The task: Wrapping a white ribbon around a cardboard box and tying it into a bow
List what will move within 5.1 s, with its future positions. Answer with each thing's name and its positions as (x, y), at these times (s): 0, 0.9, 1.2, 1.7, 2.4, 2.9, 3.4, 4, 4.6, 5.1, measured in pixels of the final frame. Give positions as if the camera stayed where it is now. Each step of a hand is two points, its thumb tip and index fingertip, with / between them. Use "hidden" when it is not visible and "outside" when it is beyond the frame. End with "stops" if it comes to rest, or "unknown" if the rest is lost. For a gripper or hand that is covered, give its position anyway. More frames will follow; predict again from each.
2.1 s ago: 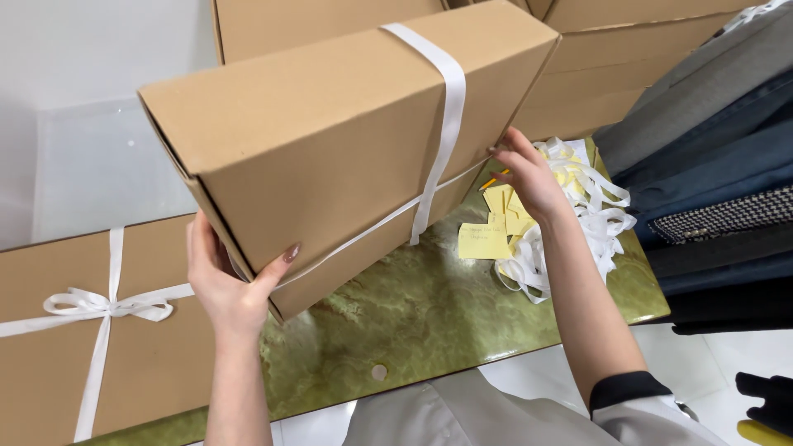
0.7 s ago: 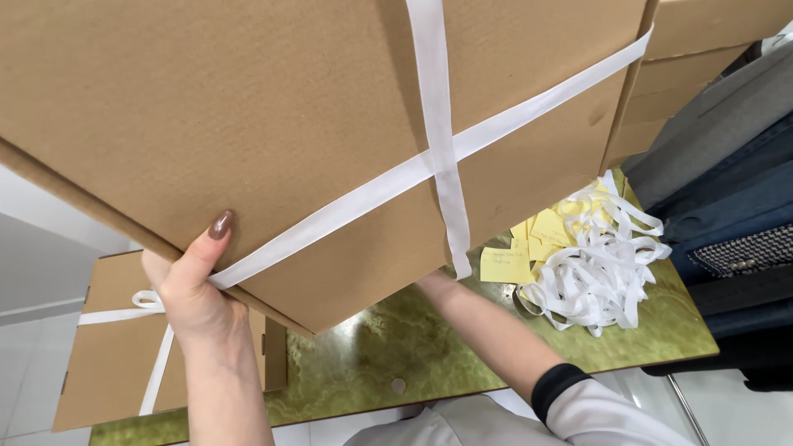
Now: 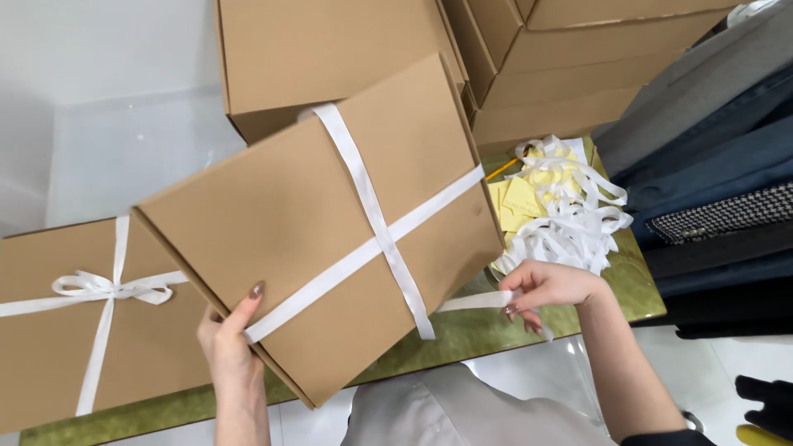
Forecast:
brown cardboard box: (328, 229) (383, 258) stops
white ribbon: (384, 239) (395, 248) (393, 248) (395, 250) (388, 253) (383, 257) (380, 259) stops
left hand: (258, 292)/(242, 284) (312, 265)/(281, 273) (361, 269)/(346, 271) (419, 297)/(410, 304) (406, 308)/(409, 310) (400, 314)/(400, 320) (396, 315)/(395, 321) (398, 323)/(397, 328) stops
right hand: (506, 311)/(511, 319) (463, 248)/(465, 257) (463, 252)/(464, 259) (476, 256)/(478, 263) (476, 243)/(473, 253) (470, 256)/(452, 246) (435, 254)/(421, 232) (402, 227)/(403, 210) (405, 208)/(404, 187) (397, 176)/(396, 174)

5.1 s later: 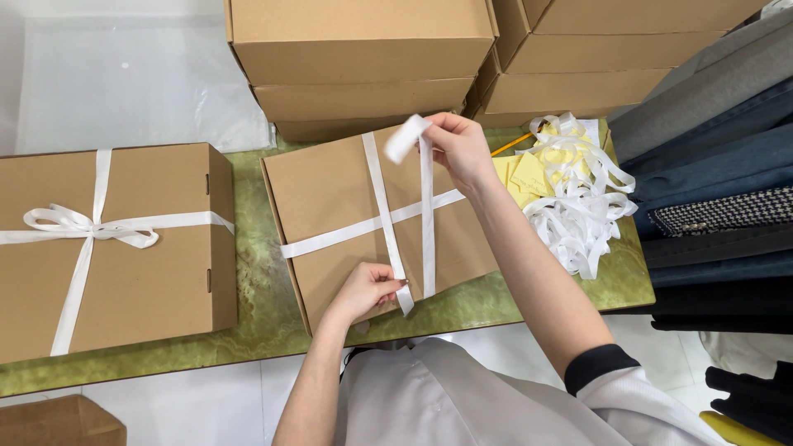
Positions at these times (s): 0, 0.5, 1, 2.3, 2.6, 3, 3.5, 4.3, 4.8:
left hand: (402, 287)/(399, 293) (400, 282)/(398, 290) (396, 253)/(399, 259) (358, 232)/(353, 230) (357, 235)/(357, 223) (356, 226)/(354, 215) (388, 242)/(389, 249) (379, 263)/(383, 274) (390, 301)/(389, 313)
right hand: (417, 129)/(417, 126) (430, 172)/(438, 162) (408, 256)/(402, 260) (371, 199)/(369, 197) (371, 190)/(366, 188) (370, 215)/(365, 218) (369, 217)/(365, 219) (424, 195)/(432, 190) (421, 194)/(422, 191)

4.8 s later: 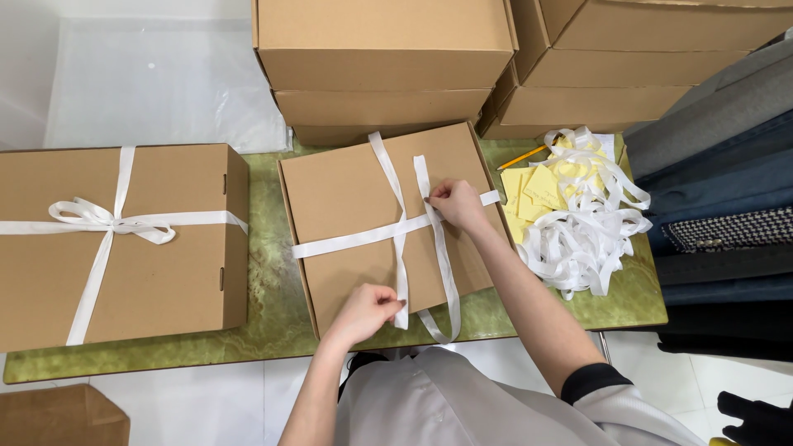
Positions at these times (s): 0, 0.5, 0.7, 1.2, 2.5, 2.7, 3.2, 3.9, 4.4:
left hand: (396, 308)/(396, 319) (395, 346)/(392, 347) (400, 345)/(394, 344) (404, 339)/(394, 355) (396, 224)/(398, 225) (398, 223)/(399, 222) (398, 210)/(394, 226) (397, 214)/(390, 216) (397, 288)/(380, 296)
right hand: (432, 202)/(433, 199) (434, 201)/(434, 197) (431, 201)/(431, 194) (441, 218)/(439, 199) (431, 267)/(435, 254) (431, 267)/(435, 256) (415, 234)/(417, 224) (415, 200)/(415, 183) (404, 195)/(403, 190)

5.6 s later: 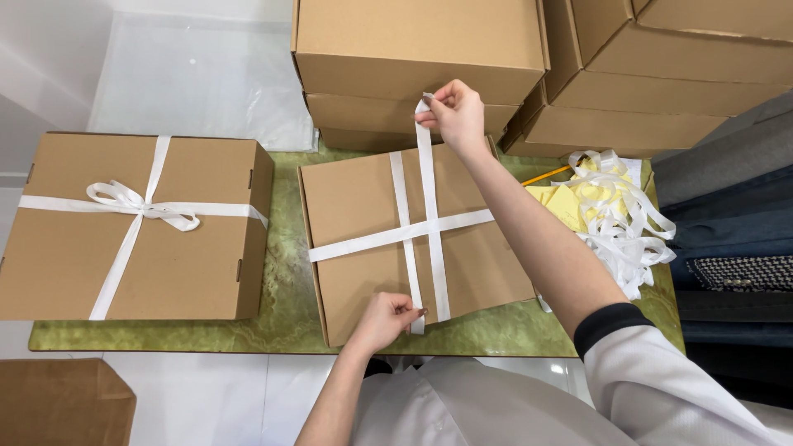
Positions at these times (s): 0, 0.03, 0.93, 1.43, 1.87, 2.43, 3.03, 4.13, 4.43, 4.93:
left hand: (425, 309)/(410, 326) (426, 310)/(409, 327) (420, 318)/(399, 330) (431, 304)/(424, 321) (419, 254)/(416, 263) (412, 239)/(421, 236) (409, 234)/(419, 228) (394, 334)/(388, 339) (396, 261)/(388, 263) (408, 252)/(404, 256)
right hand: (431, 98)/(436, 104) (430, 98)/(435, 104) (408, 93)/(414, 101) (410, 113)/(413, 113) (411, 206)/(413, 202) (428, 219)/(424, 214) (423, 242)/(421, 233) (449, 267)/(453, 268) stops

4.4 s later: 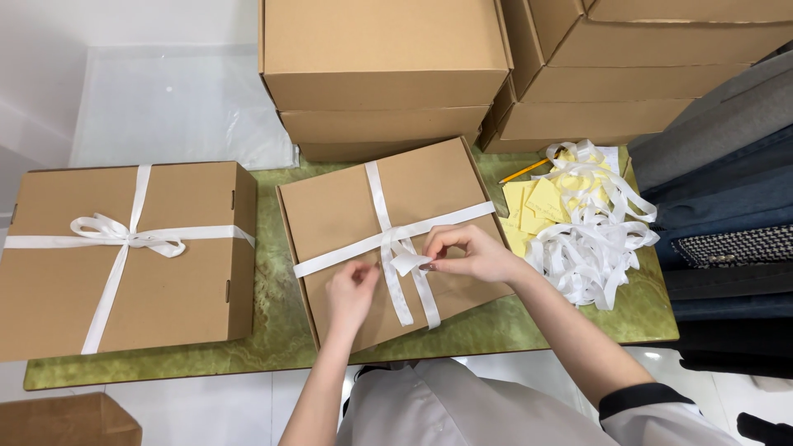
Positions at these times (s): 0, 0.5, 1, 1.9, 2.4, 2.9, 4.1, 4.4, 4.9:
left hand: (379, 269)/(372, 271) (392, 259)/(389, 263) (390, 254)/(395, 256) (375, 247)/(379, 271) (375, 251)/(383, 271) (385, 254)/(386, 268) (364, 263)/(358, 265) (348, 266)/(347, 269) (332, 280)/(332, 287)
right hand: (426, 270)/(428, 268) (426, 274)/(428, 273) (400, 292)/(401, 293) (400, 230)/(397, 229) (396, 255)/(380, 237) (391, 251)/(396, 253) (427, 232)/(428, 235) (446, 222)/(447, 224) (460, 206)/(461, 206)

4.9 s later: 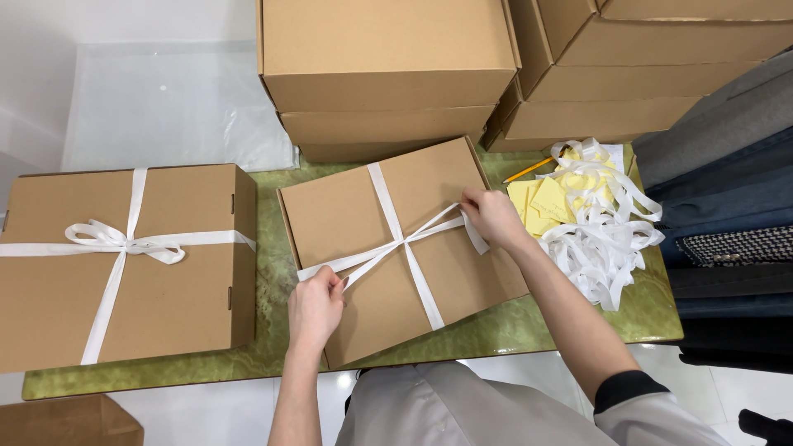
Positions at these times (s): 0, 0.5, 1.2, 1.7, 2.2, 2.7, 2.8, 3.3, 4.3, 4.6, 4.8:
left hand: (337, 288)/(337, 296) (342, 298)/(343, 309) (352, 298)/(354, 304) (367, 284)/(370, 286) (363, 271)/(366, 277) (374, 280)/(372, 279) (379, 281)/(373, 276) (390, 260)/(380, 230) (395, 241)/(396, 236) (401, 241)/(404, 241) (406, 241)/(409, 238)
right hand: (466, 209)/(467, 209) (460, 202)/(460, 203) (454, 196)/(458, 188) (402, 275)/(393, 246) (387, 256)/(386, 240) (393, 246)/(392, 245) (395, 243)/(394, 242) (396, 243)/(397, 242) (428, 228)/(426, 223) (425, 222)/(427, 219) (421, 218)/(423, 217)

